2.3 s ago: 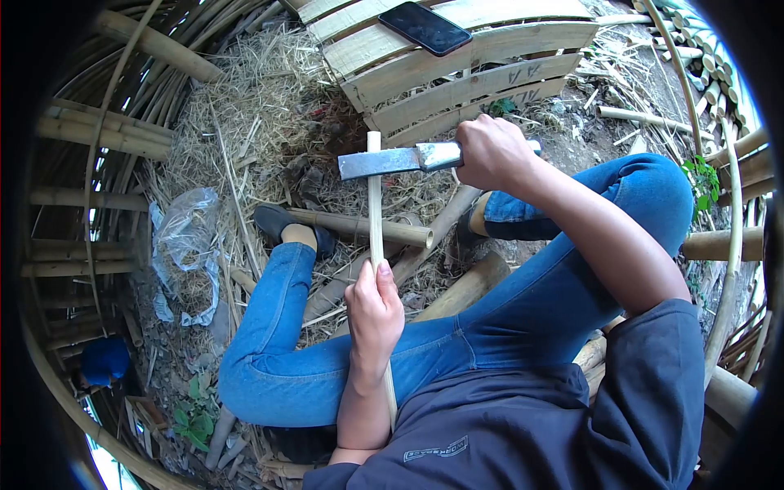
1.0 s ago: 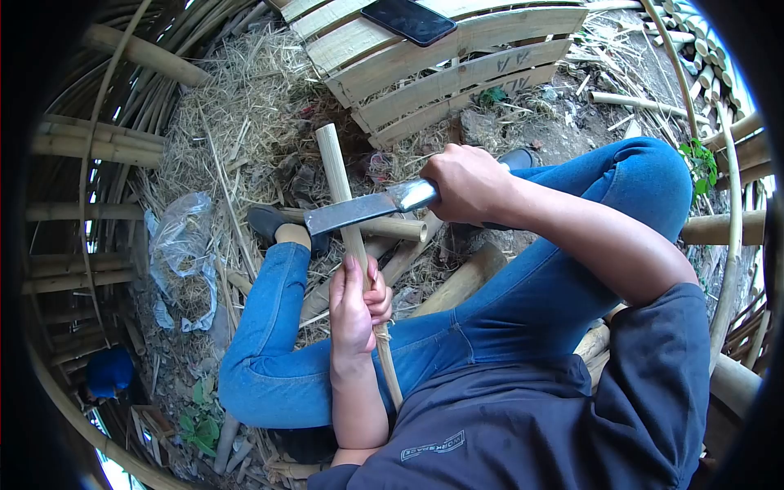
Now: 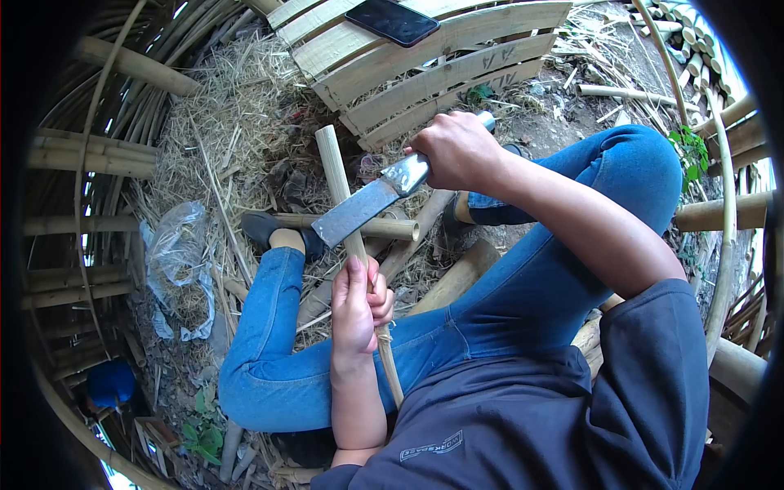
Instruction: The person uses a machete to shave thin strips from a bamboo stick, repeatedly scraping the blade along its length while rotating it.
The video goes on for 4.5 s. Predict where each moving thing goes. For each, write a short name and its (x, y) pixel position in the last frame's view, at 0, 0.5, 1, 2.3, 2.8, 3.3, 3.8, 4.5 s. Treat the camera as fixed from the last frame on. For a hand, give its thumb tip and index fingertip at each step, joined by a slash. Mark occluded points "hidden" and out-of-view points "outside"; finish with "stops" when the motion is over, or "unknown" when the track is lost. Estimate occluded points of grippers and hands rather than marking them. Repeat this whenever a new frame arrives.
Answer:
machete with metal handle: (402, 179) (399, 157) (396, 198) (394, 197) (401, 140) (390, 197) (399, 173) (404, 140)
right hand: (432, 163)/(428, 159) (434, 154)/(431, 146) (427, 182)/(426, 177) (422, 180)/(424, 176) (436, 138)/(435, 130) (423, 189)/(423, 180) (433, 170)/(430, 162) (436, 143)/(438, 138)

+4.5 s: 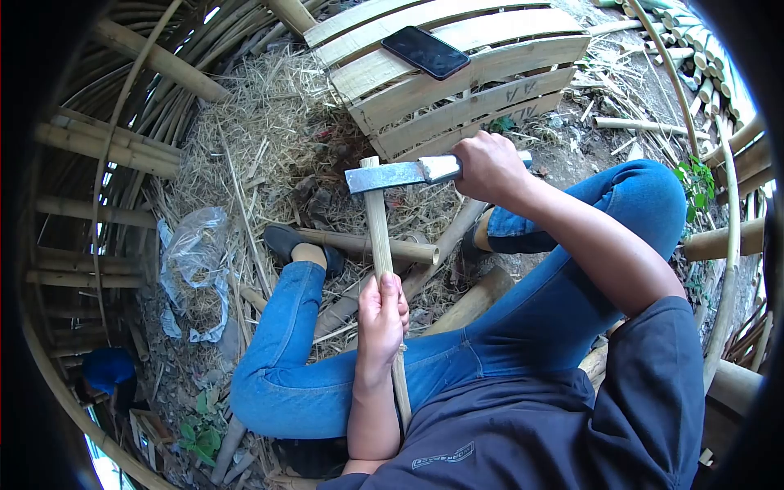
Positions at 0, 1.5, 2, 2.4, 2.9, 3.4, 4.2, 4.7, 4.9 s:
machete with metal handle: (434, 169) (422, 206) (432, 190) (431, 179) (420, 234) (431, 188) (418, 228) (421, 240) (425, 233)
left hand: (385, 271)/(398, 290) (392, 275)/(404, 291) (398, 275)/(403, 291) (394, 279)/(401, 290) (387, 277)/(392, 287) (397, 281)/(395, 289) (379, 271)/(389, 290) (389, 276)/(389, 280) (392, 276)/(392, 279)
right hand: (464, 174)/(465, 169) (455, 203)/(454, 196) (461, 184)/(465, 184) (461, 182)/(461, 176) (447, 225)/(450, 219) (460, 183)/(463, 184) (449, 227)/(448, 216) (449, 232)/(451, 226) (450, 222)/(450, 217)

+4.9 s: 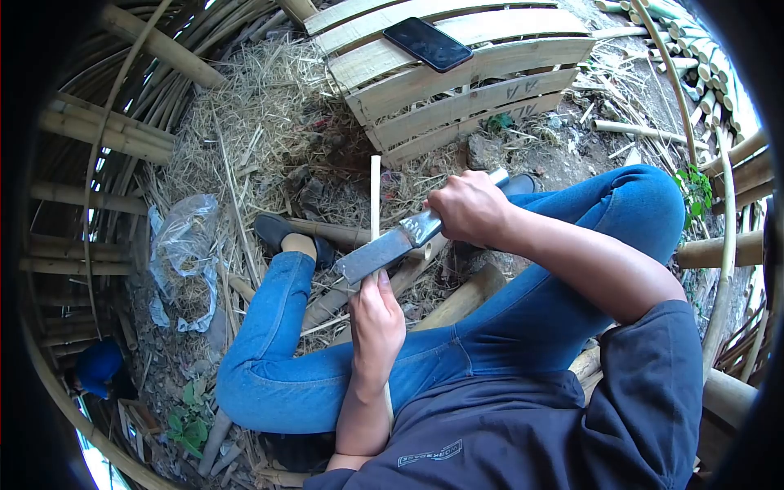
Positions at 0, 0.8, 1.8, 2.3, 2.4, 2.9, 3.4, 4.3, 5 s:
machete with metal handle: (419, 228) (436, 164) (422, 199) (431, 167) (440, 138) (423, 173) (416, 226) (423, 175) (420, 209)
pale split bamboo stick: (375, 272) (379, 271) (374, 265) (379, 267) (382, 269) (358, 264) (372, 268) stops
left hand: (383, 270)/(383, 274) (384, 275)/(385, 290) (380, 269)/(391, 289) (385, 272)/(396, 293) (387, 278)/(399, 299) (354, 269)/(375, 281) (375, 270)/(388, 279) (372, 271)/(386, 284) (380, 272)/(390, 282)
right hand: (444, 217)/(445, 212) (466, 164)/(466, 158) (453, 195)/(449, 188) (462, 163)/(461, 157) (469, 149)/(469, 142) (443, 183)/(436, 175) (447, 217)/(446, 211) (456, 181)/(449, 173) (450, 201)/(456, 198)

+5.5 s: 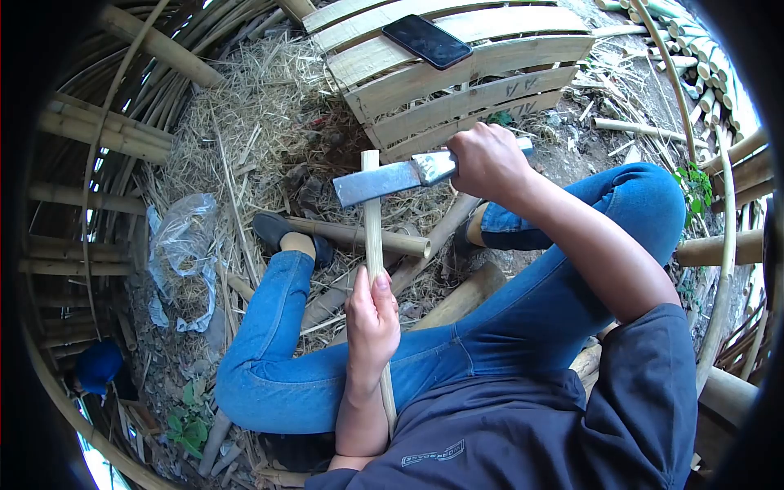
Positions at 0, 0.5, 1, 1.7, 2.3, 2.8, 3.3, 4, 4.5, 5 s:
machete with metal handle: (431, 168) (414, 205) (418, 204) (412, 204) (417, 203) (429, 160) (413, 209) (427, 168) (418, 208) (424, 198)
pale split bamboo stick: (375, 266) (359, 263) (370, 262) (362, 264) (368, 263) (371, 265) (360, 264) (371, 268) (351, 265) (360, 265)
left hand: (380, 273)/(389, 284) (357, 267)/(376, 278) (369, 267)/(386, 277) (350, 268)/(376, 284) (358, 269)/(380, 286) (367, 272)/(385, 289) (362, 270)/(380, 282) (377, 273)/(383, 284) (358, 270)/(366, 280) (368, 269)/(370, 283)
right hand: (463, 167)/(463, 161) (448, 201)/(444, 191) (451, 197)/(450, 189) (447, 202)/(445, 193) (452, 197)/(452, 188) (463, 164)/(463, 153) (448, 203)/(449, 195) (461, 174)/(461, 166) (450, 204)/(452, 197) (453, 188)/(458, 187)

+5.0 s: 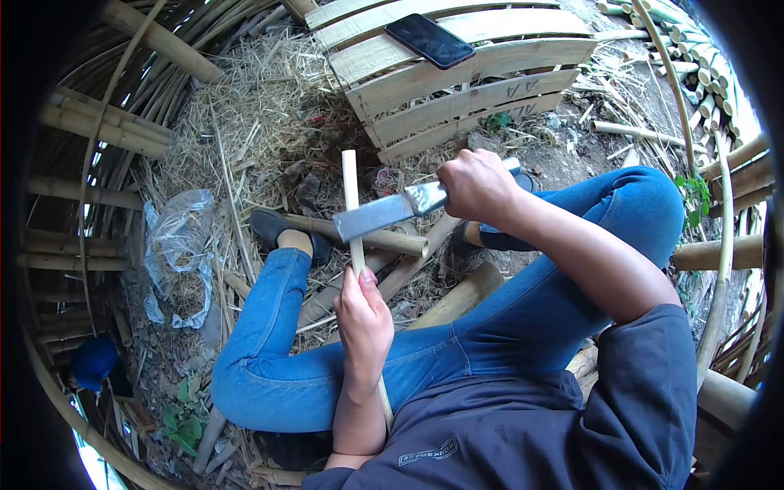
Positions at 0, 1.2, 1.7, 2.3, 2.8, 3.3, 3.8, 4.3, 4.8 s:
machete with metal handle: (424, 197) (411, 226) (414, 219) (431, 179) (425, 190) (414, 215) (431, 177) (426, 178) (409, 237)
left hand: (366, 267)/(369, 281) (356, 264)/(371, 281) (365, 265)/(378, 283) (383, 273)/(390, 288) (350, 265)/(374, 285) (354, 267)/(372, 289) (369, 271)/(386, 297) (353, 265)/(375, 277) (337, 262)/(357, 271)
right hand: (453, 188)/(458, 186) (434, 236)/(439, 226) (442, 216)/(443, 212) (455, 187)/(456, 179) (444, 198)/(442, 190) (447, 219)/(448, 209) (464, 184)/(461, 175) (420, 194)/(443, 193) (431, 248)/(435, 235)

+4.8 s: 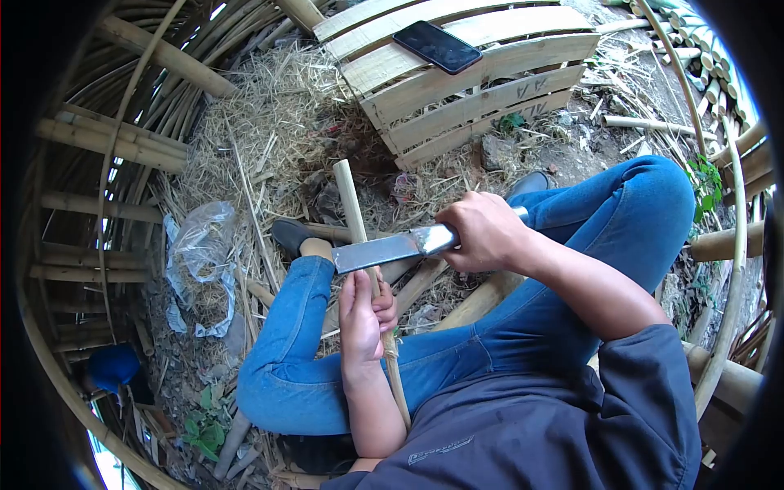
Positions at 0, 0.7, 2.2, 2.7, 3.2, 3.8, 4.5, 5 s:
machete with metal handle: (429, 240) (436, 205) (435, 220) (450, 160) (430, 233) (426, 229) (442, 169) (422, 231)
pale split bamboo stick: (370, 274) (384, 267) (389, 269) (413, 272) (383, 270) (390, 269) (396, 269) (377, 268)
left hand: (360, 267)/(380, 274) (378, 269)/(396, 287) (386, 272)/(401, 290) (409, 279)/(423, 300) (378, 269)/(394, 285) (386, 272)/(403, 288) (394, 272)/(409, 292) (375, 267)/(391, 268)
right hand: (450, 249)/(454, 237) (465, 208)/(464, 199) (462, 214)/(466, 209) (478, 170)/(479, 163) (457, 235)/(457, 227) (452, 224)/(452, 219) (461, 182)/(460, 178) (429, 241)/(444, 232)

